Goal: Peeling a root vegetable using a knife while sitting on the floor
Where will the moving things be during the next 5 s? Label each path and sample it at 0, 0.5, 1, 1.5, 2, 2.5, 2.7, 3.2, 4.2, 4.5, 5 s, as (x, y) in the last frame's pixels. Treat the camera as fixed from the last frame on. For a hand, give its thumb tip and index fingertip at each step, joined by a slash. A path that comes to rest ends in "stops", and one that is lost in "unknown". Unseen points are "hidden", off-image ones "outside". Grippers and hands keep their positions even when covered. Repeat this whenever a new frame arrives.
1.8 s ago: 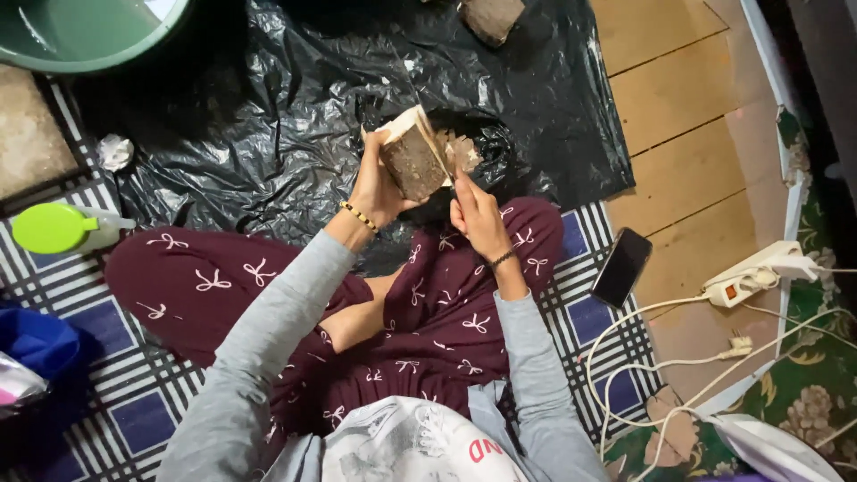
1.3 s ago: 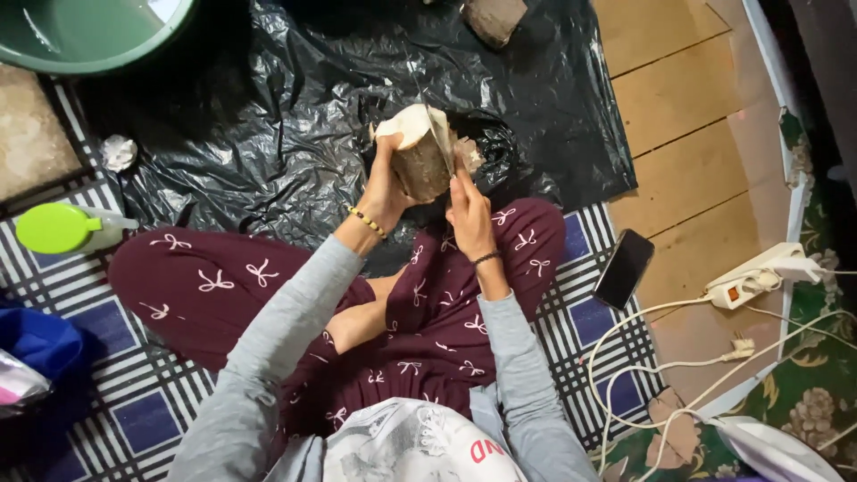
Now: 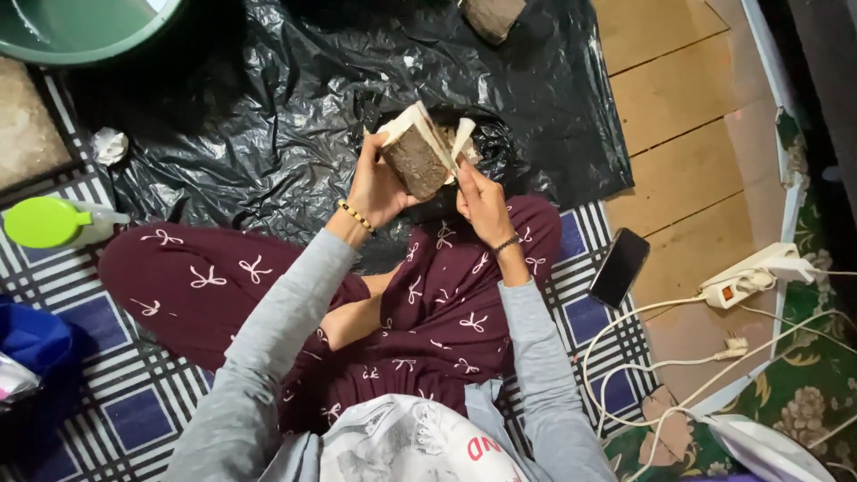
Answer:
knife with red and black handle: (449, 158) (430, 160) (432, 157) (435, 158) (439, 151) (444, 163) (435, 158) (436, 157) (446, 150) stops
right hand: (463, 172)/(447, 169) (458, 197)/(462, 160) (455, 202)/(455, 165) (451, 197)/(455, 166) (454, 190)/(457, 166) (456, 192)/(449, 172) (450, 196)/(450, 167) (451, 188)/(445, 171) (457, 170)/(451, 177) (467, 165)/(469, 205) (469, 163)/(475, 204)

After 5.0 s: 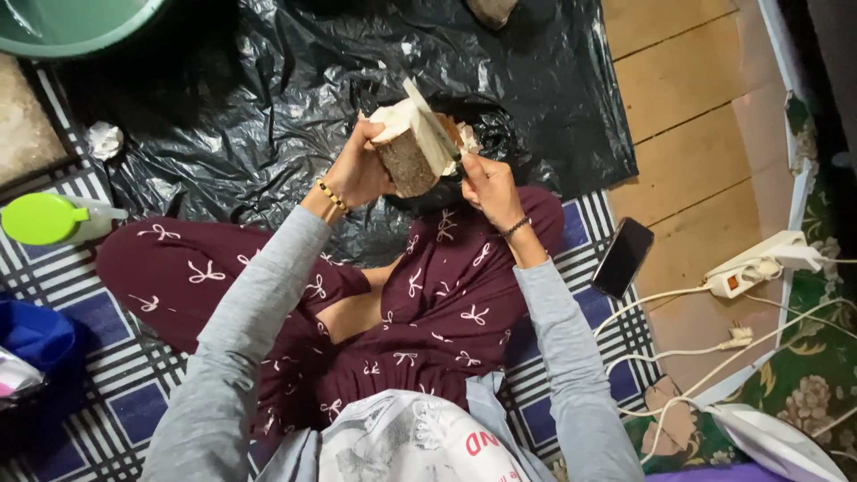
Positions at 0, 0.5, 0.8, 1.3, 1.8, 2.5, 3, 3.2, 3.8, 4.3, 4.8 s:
knife with red and black handle: (442, 135) (402, 158) (410, 167) (411, 169) (427, 147) (424, 155) (445, 135) (450, 149) (433, 145) stops
left hand: (378, 117)/(414, 131) (387, 115)/(435, 141) (379, 116)/(427, 135) (394, 118)/(424, 144) (403, 124)/(427, 144) (398, 133)/(423, 155) (410, 132)/(410, 147) (403, 124)/(422, 150) (405, 124)/(433, 152) (395, 123)/(423, 148) (387, 128)/(419, 159)
right hand: (468, 150)/(475, 193) (436, 194)/(454, 171) (443, 204)/(465, 156) (451, 207)/(469, 150) (444, 194)/(462, 159) (449, 193)/(459, 155) (451, 169)/(447, 175) (464, 161)/(463, 197) (448, 177)/(459, 181) (449, 164)/(459, 191) (456, 159)/(463, 202)

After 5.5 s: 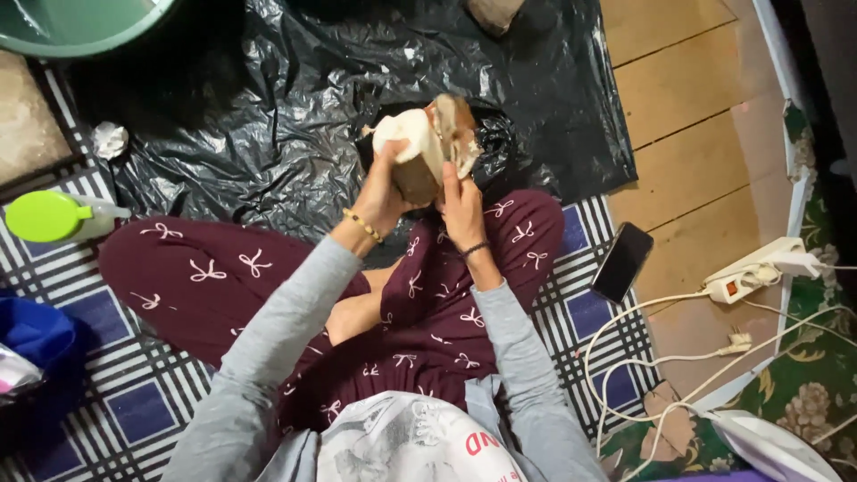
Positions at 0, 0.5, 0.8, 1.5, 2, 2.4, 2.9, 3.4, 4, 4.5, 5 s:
cassava root chunk: (408, 155) (411, 164) (413, 162) (411, 163) (422, 147) (419, 149) (416, 156) (433, 151) (415, 149) (396, 110) (389, 91)
knife with red and black handle: (447, 147) (438, 163) (445, 160) (438, 160) (456, 143) (451, 141) (451, 153) (476, 132) (412, 119) (432, 133) (511, 143)
left hand: (407, 134)/(408, 144) (393, 132)/(420, 163) (395, 139)/(422, 165) (393, 142)/(417, 165) (422, 119)/(417, 133) (414, 123)/(409, 137) (390, 125)/(426, 160) (454, 208)/(400, 103) (453, 174)/(404, 120) (412, 148)/(364, 77) (418, 122)/(352, 64)
right hand: (451, 167)/(444, 195) (455, 182)/(456, 212) (451, 176)/(441, 180) (444, 172)/(449, 210) (458, 160)/(455, 183) (458, 155)/(454, 192) (459, 167)/(464, 209) (485, 160)/(472, 199) (436, 160)/(447, 155) (468, 160)/(448, 147) (488, 165)/(484, 142)

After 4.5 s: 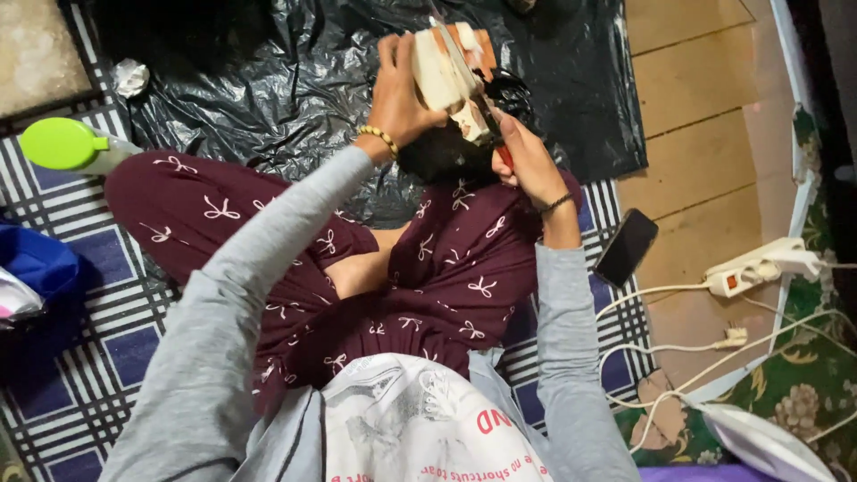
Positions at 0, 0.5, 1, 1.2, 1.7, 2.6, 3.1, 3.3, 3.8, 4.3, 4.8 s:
cassava root chunk: (437, 70) (433, 48) (457, 82) (452, 102) (446, 99) (450, 107) (443, 106) (445, 107) (448, 110) (449, 116) (446, 122)
knife with red and black handle: (474, 92) (547, 112) (481, 134) (479, 143) (514, 125) (447, 136) (445, 126) (451, 125) (465, 121) (463, 128) (470, 113)
left hand: (447, 111)/(410, 31) (457, 84)/(400, 16) (461, 120)/(433, 51) (459, 141)/(436, 73) (446, 138)/(430, 71) (446, 146)/(442, 79) (447, 143)/(434, 77) (446, 146)/(434, 81) (445, 152)/(438, 88) (449, 152)/(447, 89) (451, 157)/(454, 98)
right hand: (509, 120)/(486, 111) (523, 133)/(519, 111) (463, 157)/(458, 178) (456, 168)/(458, 169) (494, 151)/(493, 141) (460, 157)/(473, 133) (462, 161)/(470, 137) (465, 157)/(471, 135) (467, 156)/(467, 138) (473, 152)/(462, 148) (475, 149)/(458, 164)

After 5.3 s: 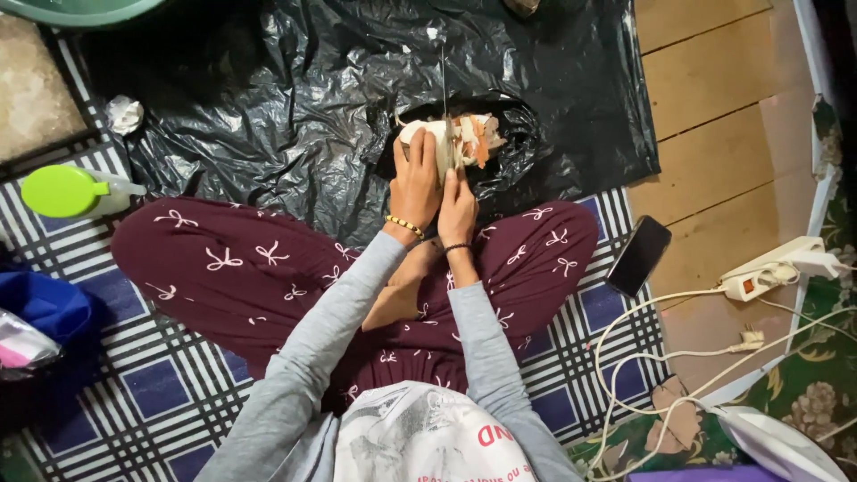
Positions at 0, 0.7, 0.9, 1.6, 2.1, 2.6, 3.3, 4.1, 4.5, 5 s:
cassava root chunk: (426, 150) (438, 150) (434, 149) (428, 137) (444, 140) (444, 143) (439, 143) (430, 140) (428, 143) (442, 156)
knife with red and black handle: (447, 137) (456, 143) (454, 138) (450, 131) (466, 144) (462, 146) (464, 148) (454, 137) (452, 139) (464, 156)
left hand: (445, 174)/(429, 133) (436, 188)/(429, 125) (435, 185)/(431, 129) (448, 163)/(435, 123) (441, 176)/(434, 112) (443, 178)/(437, 120) (442, 180)/(429, 116) (435, 176)/(434, 122) (433, 178)/(432, 127) (442, 188)/(424, 131)
right hand: (449, 172)/(455, 168) (471, 174)/(467, 225) (464, 173)/(455, 220) (451, 161)/(443, 173) (478, 166)/(461, 189) (470, 172)/(452, 187) (468, 166)/(455, 190) (453, 167)/(458, 156) (451, 166)/(453, 159) (485, 173)/(471, 221)

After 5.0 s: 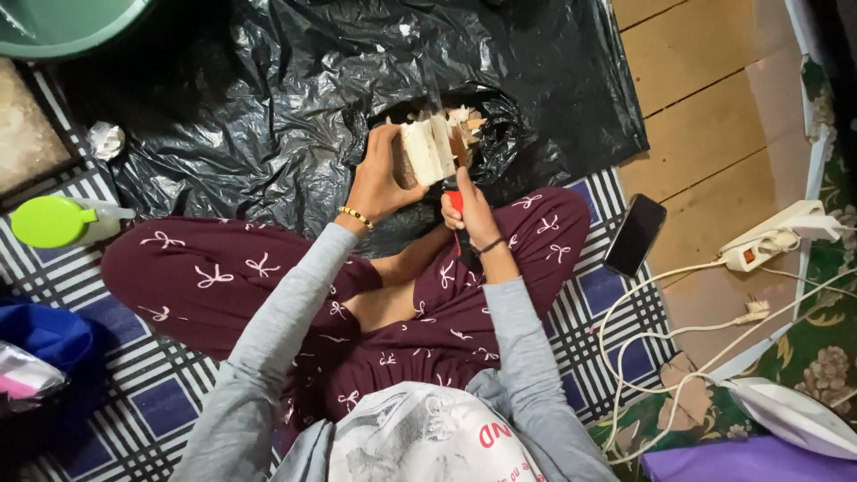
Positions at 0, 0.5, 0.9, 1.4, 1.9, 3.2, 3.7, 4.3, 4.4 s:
cassava root chunk: (422, 153) (401, 146) (392, 147) (405, 139) (407, 153) (385, 154) (385, 156) (390, 152) (391, 151)
knife with red and black handle: (445, 150) (537, 141) (496, 165) (487, 158) (475, 128) (424, 158) (413, 150) (422, 134) (427, 140)
left hand: (425, 185)/(401, 128) (394, 160)/(367, 125) (365, 141)/(385, 136) (415, 174)/(373, 118) (405, 169)/(331, 110) (398, 149)/(372, 119) (398, 147)/(374, 121) (411, 148)/(374, 127) (406, 142)/(373, 121)
right hand: (467, 166)/(457, 215) (498, 183)/(488, 205) (472, 195)/(454, 214) (471, 161)/(463, 160) (431, 162)/(450, 163) (437, 188)/(454, 148) (426, 184)/(433, 151) (428, 172)/(436, 150) (431, 170)/(432, 153)

